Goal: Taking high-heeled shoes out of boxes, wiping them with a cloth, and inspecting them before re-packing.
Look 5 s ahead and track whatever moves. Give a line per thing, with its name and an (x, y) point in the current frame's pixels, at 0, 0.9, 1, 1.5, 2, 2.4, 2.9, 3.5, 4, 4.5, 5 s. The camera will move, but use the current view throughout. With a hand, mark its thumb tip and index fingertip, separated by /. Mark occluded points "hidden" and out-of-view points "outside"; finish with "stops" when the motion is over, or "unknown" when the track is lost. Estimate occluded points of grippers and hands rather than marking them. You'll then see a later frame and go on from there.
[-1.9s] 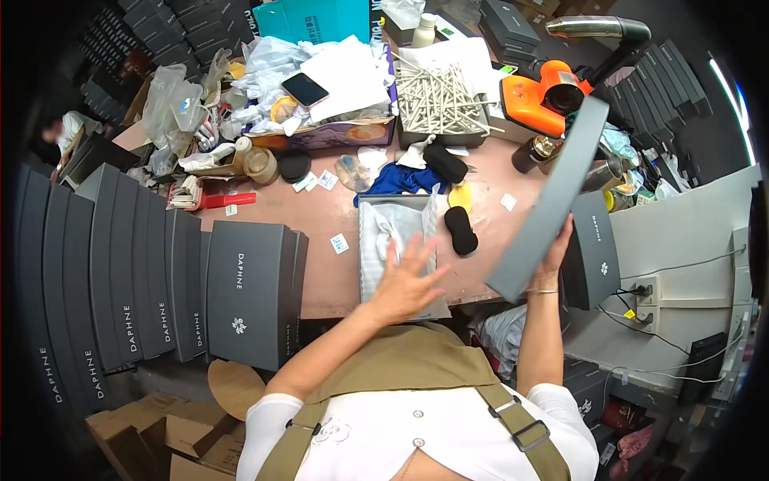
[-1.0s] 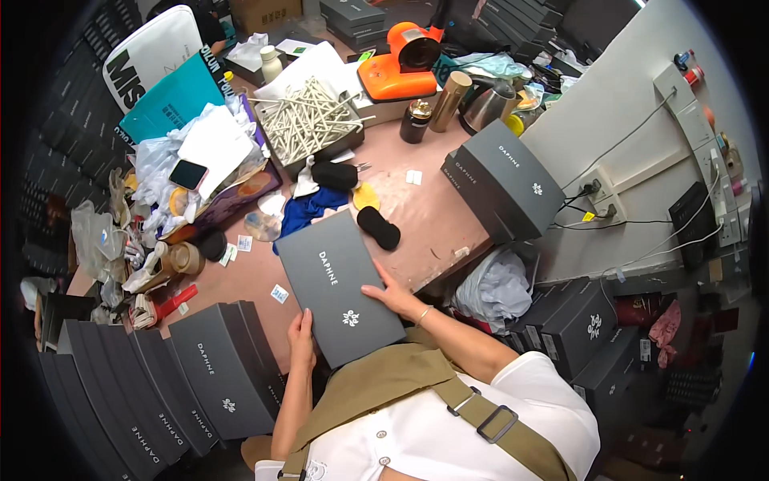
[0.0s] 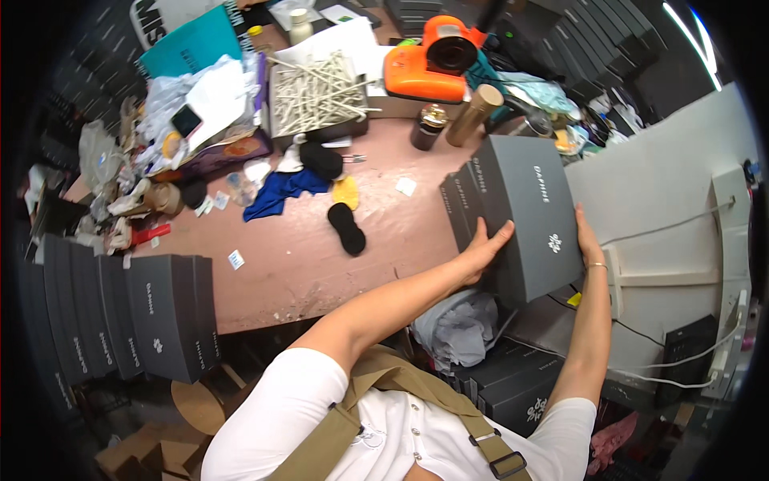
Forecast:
grey DAPHNE shoebox lid: (155, 317) (180, 314) (215, 299) (261, 260) (151, 268) (138, 285) stops
grey shoebox base: (184, 317) (183, 321) (216, 306) (251, 274) (191, 283) stops
black high-heeled shoe: hidden hidden hidden hidden hidden hidden (250, 274) (237, 261) (208, 282) (203, 255) (211, 326)
white shoe dust bag: hidden hidden hidden hidden hidden hidden (178, 286) (157, 287) (121, 318) (149, 265) (123, 342)
white ribbed foam sheet: hidden hidden hidden hidden (256, 269) (243, 272) (225, 278) (169, 302) (122, 293) stops
left hand: (512, 222)/(479, 223) (184, 342)/(164, 332) (219, 336)/(202, 321) (231, 281)/(242, 281) (173, 335)/(161, 320) (217, 330)/(214, 316) (236, 260)/(243, 257) (211, 271)/(210, 254) (175, 254)/(203, 246) (164, 264)/(181, 246) (161, 291)/(175, 283)
right hand: (580, 204)/(566, 214) (212, 311)/(225, 304) (255, 296)/(263, 294) (308, 248)/(304, 258) (271, 272)/(274, 240) (275, 271)/(282, 263) (271, 303)/(271, 283) (262, 286)/(259, 271) (243, 310)/(228, 293) (212, 327)/(202, 318) (248, 343)/(238, 317)

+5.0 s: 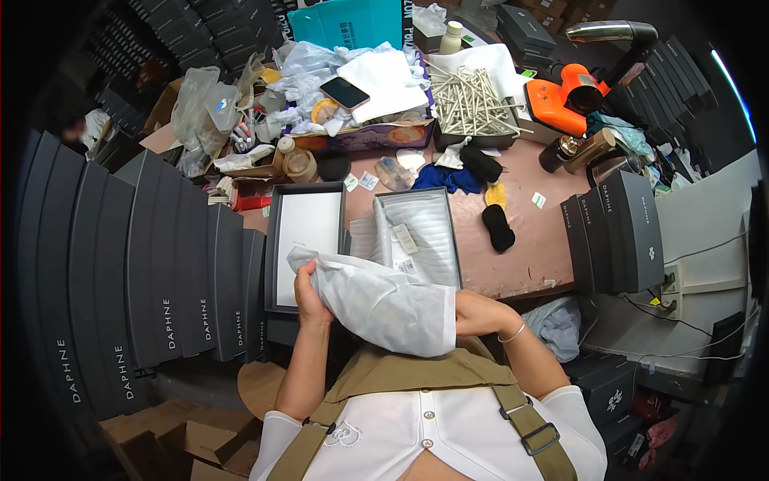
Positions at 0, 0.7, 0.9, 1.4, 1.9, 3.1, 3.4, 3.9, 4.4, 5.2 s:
black high-heeled shoe: (382, 303) (412, 280) (434, 306) (449, 235) (386, 258) (400, 290) (408, 295) (384, 295) (383, 294) (397, 290)
white shoe dust bag: (379, 303) (393, 274) (353, 268) (359, 252) (361, 244) stops
white shoe support stick: hidden hidden hidden (458, 248) (397, 269) hidden hidden hidden hidden hidden
white cardboard toe insert: hidden hidden hidden hidden hidden hidden hidden (372, 276) (410, 295) (412, 249)
white foam toe padding: hidden hidden hidden (437, 213) (373, 239) (378, 258) (394, 271) (406, 265) (409, 266) (416, 269)
left hand: (307, 261)/(325, 255) (358, 284)/(364, 269) (290, 226)/(296, 221) (365, 262)/(362, 260) (366, 255)/(392, 248) (363, 271)/(403, 265) (372, 274)/(403, 271) (348, 277)/(386, 274) (349, 281)/(380, 276) (361, 264)/(389, 261)
right hand: (438, 319)/(423, 294) (458, 304)/(447, 275) (473, 322)/(486, 315) (466, 291)/(486, 291) (421, 307)/(425, 301) (382, 265)/(384, 259) (401, 275)/(403, 269) (407, 273)/(408, 267) (408, 291)/(414, 289) (373, 271)/(370, 268)

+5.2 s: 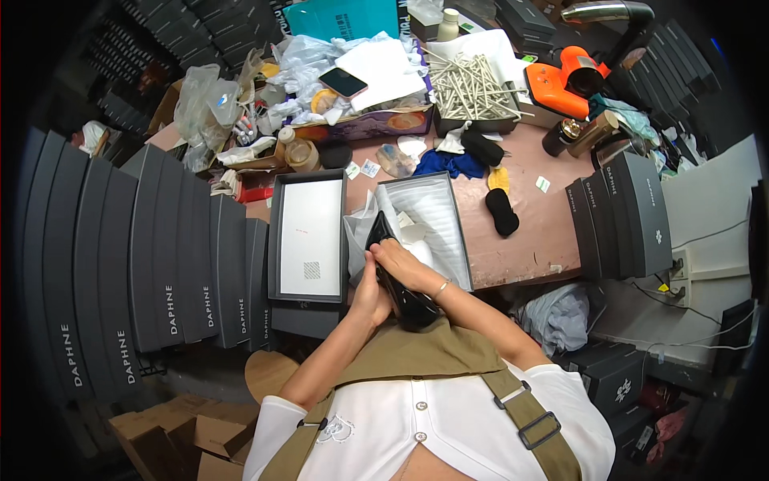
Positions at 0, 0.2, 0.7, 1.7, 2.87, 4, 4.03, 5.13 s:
black high-heeled shoe: (400, 277) (407, 305) (406, 293) (411, 298) (379, 284) (401, 300) (402, 301) (392, 285)
white cardboard toe insert: (412, 236) (412, 236) (412, 236) (412, 236) (412, 236) hidden hidden (406, 282)
left hand: (363, 249)/(392, 248) (377, 236)/(381, 236) (375, 229)/(382, 225) (375, 226)/(389, 220) (334, 251)/(383, 254) (368, 273)/(392, 266) (370, 273)/(393, 267) (356, 258)/(395, 255)
right hand: (375, 257)/(373, 255) (370, 268)/(379, 279) (403, 290)/(396, 274) (388, 273)/(393, 269) (417, 228)/(419, 222) (379, 271)/(389, 271) (381, 272)/(390, 272) (433, 271)/(427, 267)

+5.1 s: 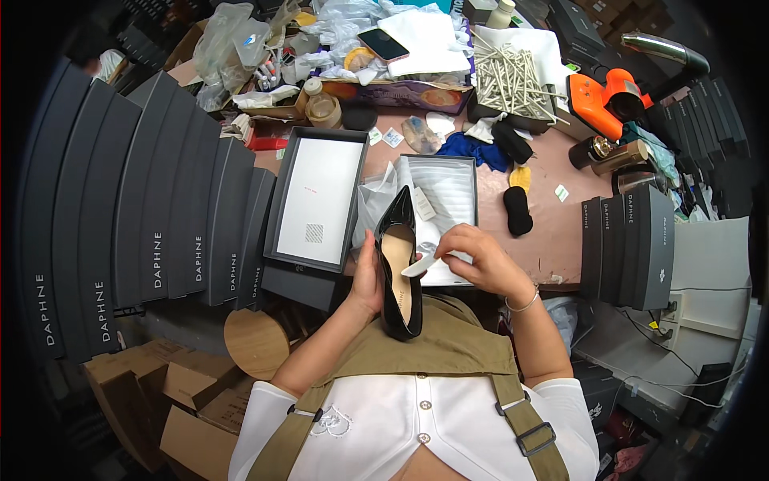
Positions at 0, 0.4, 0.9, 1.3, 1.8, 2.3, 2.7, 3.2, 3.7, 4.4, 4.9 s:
black high-heeled shoe: (399, 265) (395, 272) (398, 276) (398, 273) (381, 268) (399, 270) (382, 263) (394, 263) stops
white cardboard toe insert: (419, 266) (385, 251) (387, 258) (389, 254) (379, 248) hidden hidden hidden hidden hidden hidden
white foam toe padding: (426, 237) (426, 237) (426, 237) (426, 237) (428, 232) (385, 241) (372, 238) (383, 236) (392, 233) hidden hidden
left hand: (367, 230)/(407, 233) (364, 238)/(400, 236) (365, 241)/(404, 248) (367, 240)/(402, 246) (355, 238)/(392, 244) (370, 238)/(396, 236) (370, 245)/(386, 248) (380, 236)/(383, 229) (393, 237)/(388, 219) (396, 264)/(431, 282) (407, 231)/(429, 236)
right hand: (447, 259)/(442, 253) (394, 266)/(389, 247) (392, 288)/(394, 274) (395, 280)/(402, 275) (430, 232)/(432, 225) (398, 244)/(392, 227) (427, 246)/(428, 217) (392, 264)/(388, 243) (403, 243)/(414, 231) (412, 237)/(403, 209) (511, 214)/(529, 192)

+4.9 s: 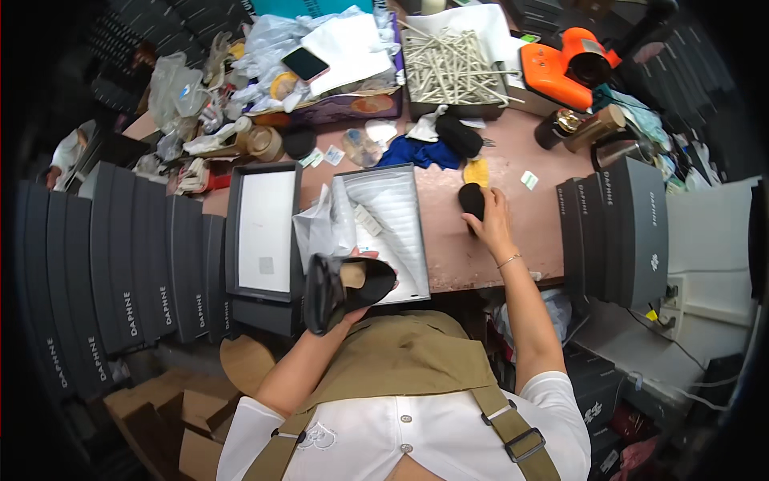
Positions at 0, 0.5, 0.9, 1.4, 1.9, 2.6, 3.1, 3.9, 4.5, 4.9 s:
black high-heeled shoe: (346, 286) (389, 271) (327, 292) (263, 236) stops
black high-heeled shoe: hidden hidden hidden hidden (391, 220) (380, 223) (383, 243) (386, 213) (330, 232) (358, 265)
white shoe dust bag: hidden hidden hidden hidden (390, 217) (375, 220) (366, 266) (391, 238) stops
white ribbed foam sheet: (388, 228) (388, 228) (388, 228) (388, 228) (426, 207) (441, 229) stops
black wiping sponge: (472, 207) (414, 232) (355, 259) (464, 219) (464, 219) hidden hidden hidden hidden hidden
white foam toe padding: hidden hidden hidden hidden hidden hidden hidden (364, 190) (320, 209) (334, 235)
left hand: (348, 253)/(370, 255) (348, 261)/(361, 255) (327, 255)/(344, 259) (310, 256)/(342, 260) (407, 243)/(385, 214) (364, 250)/(398, 251) (339, 274)/(352, 260) (361, 232)/(387, 223) (304, 223)/(323, 212) (319, 249)/(347, 238)
right hand: (467, 215)/(484, 189) (384, 281)/(374, 264) (363, 285)/(348, 277) (406, 231)/(409, 199) (465, 214)/(459, 200) (397, 211)/(396, 194) (394, 268)/(389, 224) (425, 264)/(426, 229) (421, 173)/(430, 168) (345, 235)/(350, 225)

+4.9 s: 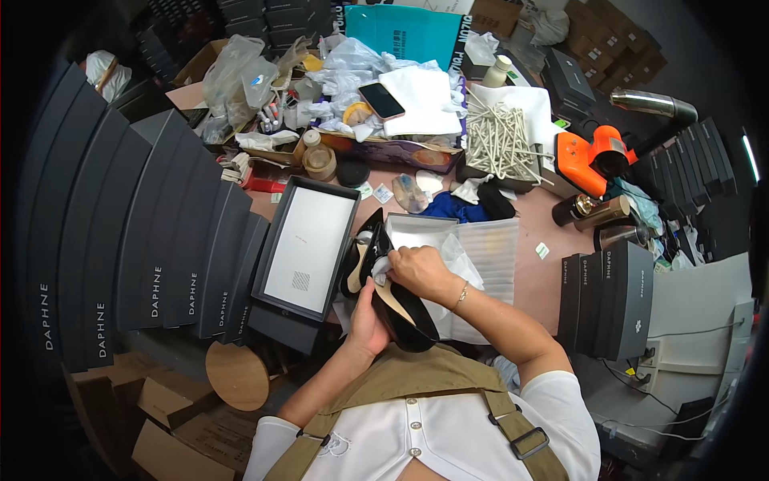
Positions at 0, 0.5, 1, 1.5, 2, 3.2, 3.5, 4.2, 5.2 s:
black high-heeled shoe: (399, 298) (372, 297) (379, 314) (385, 308) (391, 326) (399, 326) (398, 320) (385, 316) (388, 313)
white cardboard toe insert: hidden (362, 273) (372, 289) (425, 242) (425, 242) (425, 242) (425, 242) (425, 242) (382, 319)
white foam toe padding: (382, 267) (408, 273) (405, 267) stops
left hand: (369, 277)/(394, 272) (343, 278)/(371, 275) (343, 291)/(372, 285) (355, 284)/(373, 278) (361, 262)/(374, 261) (378, 257)/(395, 257) (375, 258)/(392, 257) (357, 271)/(375, 270) (371, 295)/(376, 289)
right hand: (393, 269)/(400, 261) (410, 275)/(419, 269) (381, 312)/(386, 306) (358, 289)/(356, 277) (363, 302)/(359, 299) (381, 300)/(390, 296) (402, 337)/(392, 327) (416, 283)/(409, 276) (396, 326)/(388, 307)

